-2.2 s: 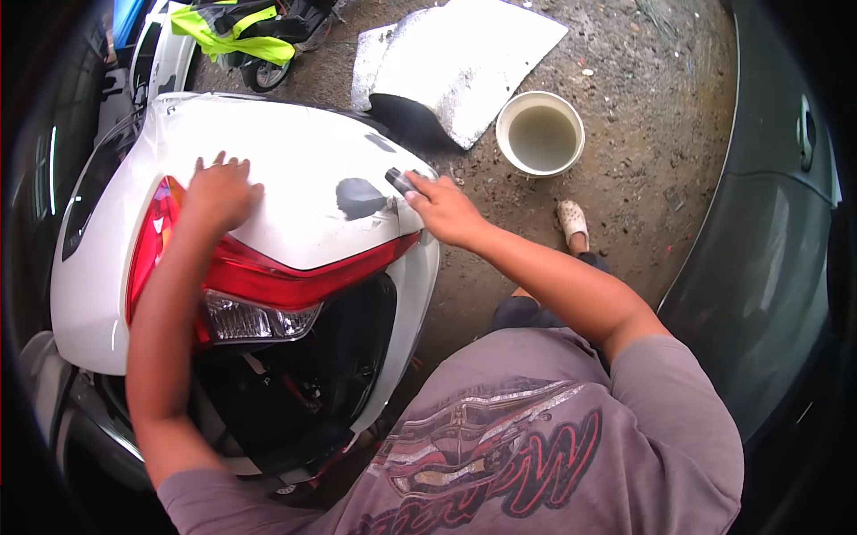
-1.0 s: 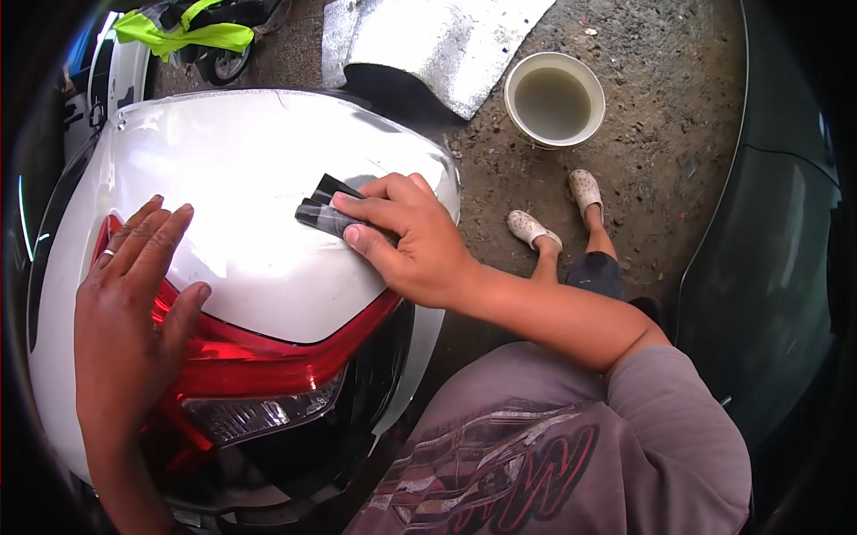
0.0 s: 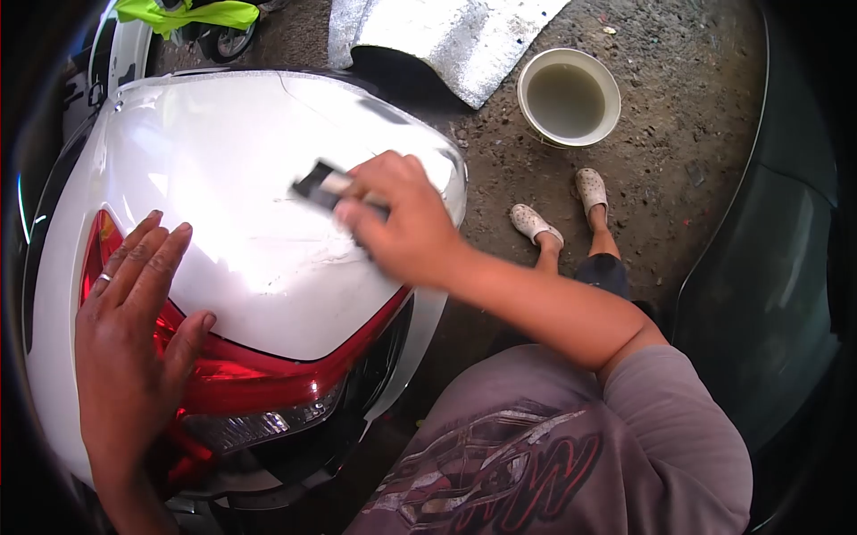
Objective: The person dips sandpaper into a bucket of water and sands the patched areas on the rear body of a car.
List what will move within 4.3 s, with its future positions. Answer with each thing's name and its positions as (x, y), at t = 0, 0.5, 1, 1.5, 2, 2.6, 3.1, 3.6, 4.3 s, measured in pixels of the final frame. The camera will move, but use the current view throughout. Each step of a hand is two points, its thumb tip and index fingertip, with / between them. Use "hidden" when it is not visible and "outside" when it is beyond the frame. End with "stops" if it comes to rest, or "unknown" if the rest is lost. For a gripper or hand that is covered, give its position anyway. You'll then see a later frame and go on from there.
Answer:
sanding block wrapped in dark sandpaper: (332, 191) (333, 174) (339, 169) (339, 192) (373, 171) (501, 132) (512, 176) (375, 170) (367, 211)
left hand: (183, 316)/(172, 230) (183, 325)/(177, 230) (181, 329)/(173, 233) (189, 331)/(181, 241) (184, 328)/(174, 237) (241, 332)/(221, 231) (418, 243)/(414, 179) (318, 338)/(301, 227) (331, 330)/(301, 220)
right hand: (346, 213)/(354, 200) (345, 192)/(353, 178) (350, 188)/(358, 174) (352, 219)/(359, 197) (385, 192)/(379, 167) (511, 121)/(492, 108) (520, 185)/(508, 164) (386, 190)/(384, 169) (379, 239)/(368, 198)

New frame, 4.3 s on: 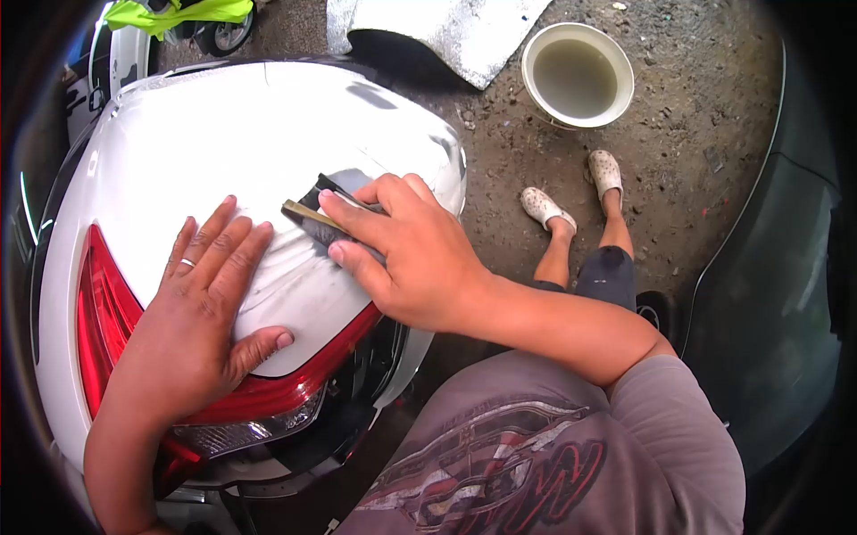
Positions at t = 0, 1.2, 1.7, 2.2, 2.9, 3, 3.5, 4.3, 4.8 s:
sanding block wrapped in dark sandpaper: (327, 218) (299, 216) (364, 153) (551, 127) (445, 174) (389, 208) (317, 262) (396, 169) (327, 262)
left hand: (294, 347)/(261, 232) (290, 337)/(250, 220) (294, 329)/(251, 218) (397, 249)/(386, 160) (309, 351)/(297, 233) (293, 353)/(266, 235) (292, 355)/(252, 223) (290, 356)/(243, 222) (298, 353)/(250, 223)
right hand: (339, 249)/(329, 202) (324, 261)/(309, 211) (373, 169)/(375, 152) (558, 126)/(543, 106) (445, 206)/(450, 157) (386, 258)/(386, 190) (322, 304)/(309, 238) (387, 193)/(397, 145) (329, 301)/(316, 237)

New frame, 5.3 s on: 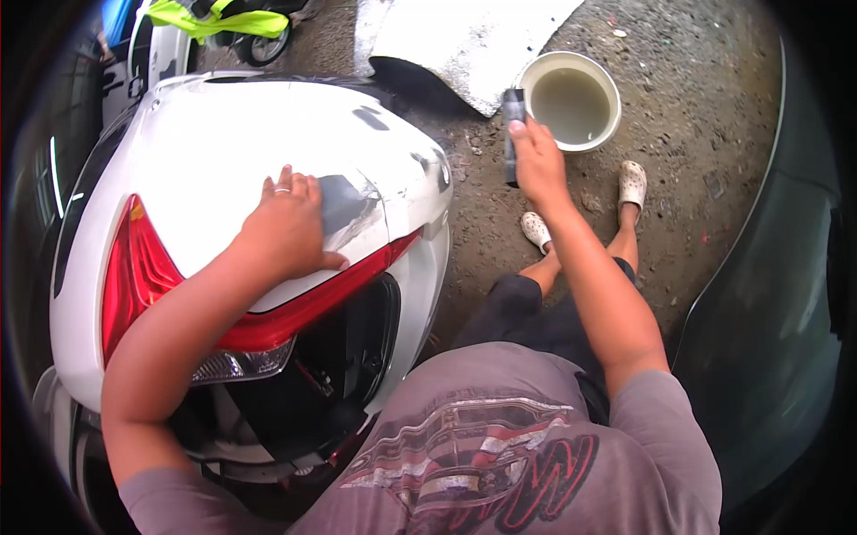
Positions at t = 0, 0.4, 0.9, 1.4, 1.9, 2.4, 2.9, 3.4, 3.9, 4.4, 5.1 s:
sanding block wrapped in dark sandpaper: (514, 134) (630, 108) (599, 103) (575, 100) (550, 98) (525, 71) (517, 90) (562, 88) (559, 82) (556, 92) (613, 118)
left hand: (338, 263)/(303, 179) (413, 192)/(372, 152) (567, 111)/(562, 114) (561, 104)/(571, 114) (535, 77)/(560, 82) (507, 43)/(534, 53) (303, 204)/(267, 165) (362, 231)/(295, 178) (277, 231)/(200, 223) (235, 189)/(178, 208) (459, 140)/(422, 124)
right hand: (514, 123)/(513, 107) (633, 98)/(626, 88) (596, 91)/(589, 93) (583, 106)/(589, 106) (568, 115)/(553, 91) (537, 83)/(525, 62) (516, 94)/(507, 74) (562, 88)/(557, 72) (559, 82)/(548, 65) (558, 93)/(546, 75) (613, 121)/(606, 106)

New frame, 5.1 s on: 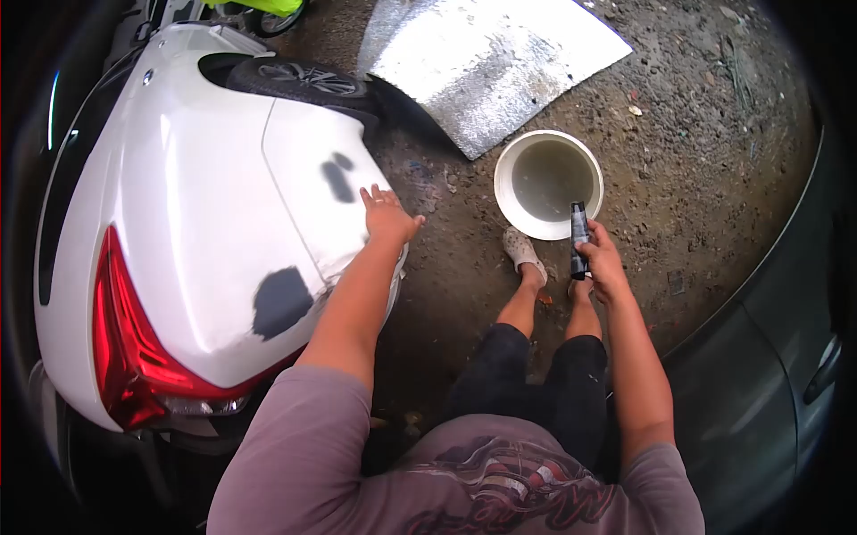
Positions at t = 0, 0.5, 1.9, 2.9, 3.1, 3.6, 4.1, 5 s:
sanding block wrapped in dark sandpaper: (578, 241) (567, 225) (378, 282) (340, 246) (329, 220) (325, 214) (319, 204) (303, 192)
left hand: (420, 219)/(389, 190) (548, 185)/(543, 180) (244, 358)/(228, 292) (241, 360)/(212, 303) (239, 354)/(200, 312) (222, 321)/(202, 305) (220, 318)/(210, 307) (221, 318)/(213, 308)
right hand: (576, 246)/(578, 223) (565, 231)/(569, 215) (384, 308)/(381, 270) (346, 261)/(339, 240) (334, 230)/(330, 211) (333, 221)/(324, 202) (322, 211)/(317, 194) (305, 196)/(304, 183)

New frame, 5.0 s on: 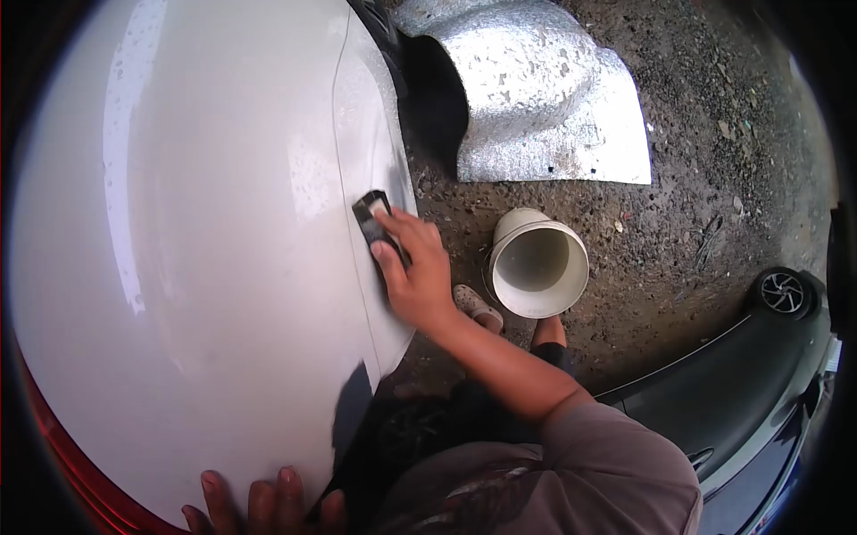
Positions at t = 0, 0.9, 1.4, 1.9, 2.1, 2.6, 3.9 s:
sanding block wrapped in dark sandpaper: (376, 223) (377, 158) (376, 177) (380, 177) (383, 121) (387, 107) (392, 200)
right hand: (380, 235)/(380, 207) (379, 181)/(382, 149) (378, 201)/(383, 172) (379, 193)/(386, 167) (381, 137)/(387, 117) (386, 119)/(391, 102) (391, 223)/(393, 192)

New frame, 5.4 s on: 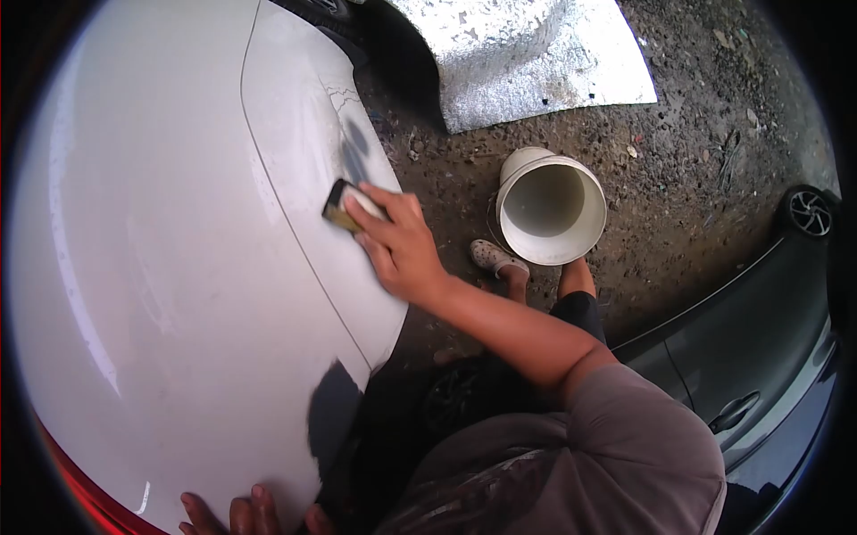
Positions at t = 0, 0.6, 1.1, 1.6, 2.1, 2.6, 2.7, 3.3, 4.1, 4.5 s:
sanding block wrapped in dark sandpaper: (348, 210) (327, 108) (331, 108) (335, 176) (321, 243) (315, 189) (320, 128) (328, 244) (339, 207) (355, 128)
right hand: (363, 236)/(347, 203) (330, 123)/(329, 96) (333, 126)/(334, 98) (343, 204)/(336, 171) (335, 273)/(326, 235) (327, 216)/(326, 178) (325, 169)/(328, 136) (340, 278)/(336, 237) (350, 238)/(347, 200) (360, 144)/(360, 122)

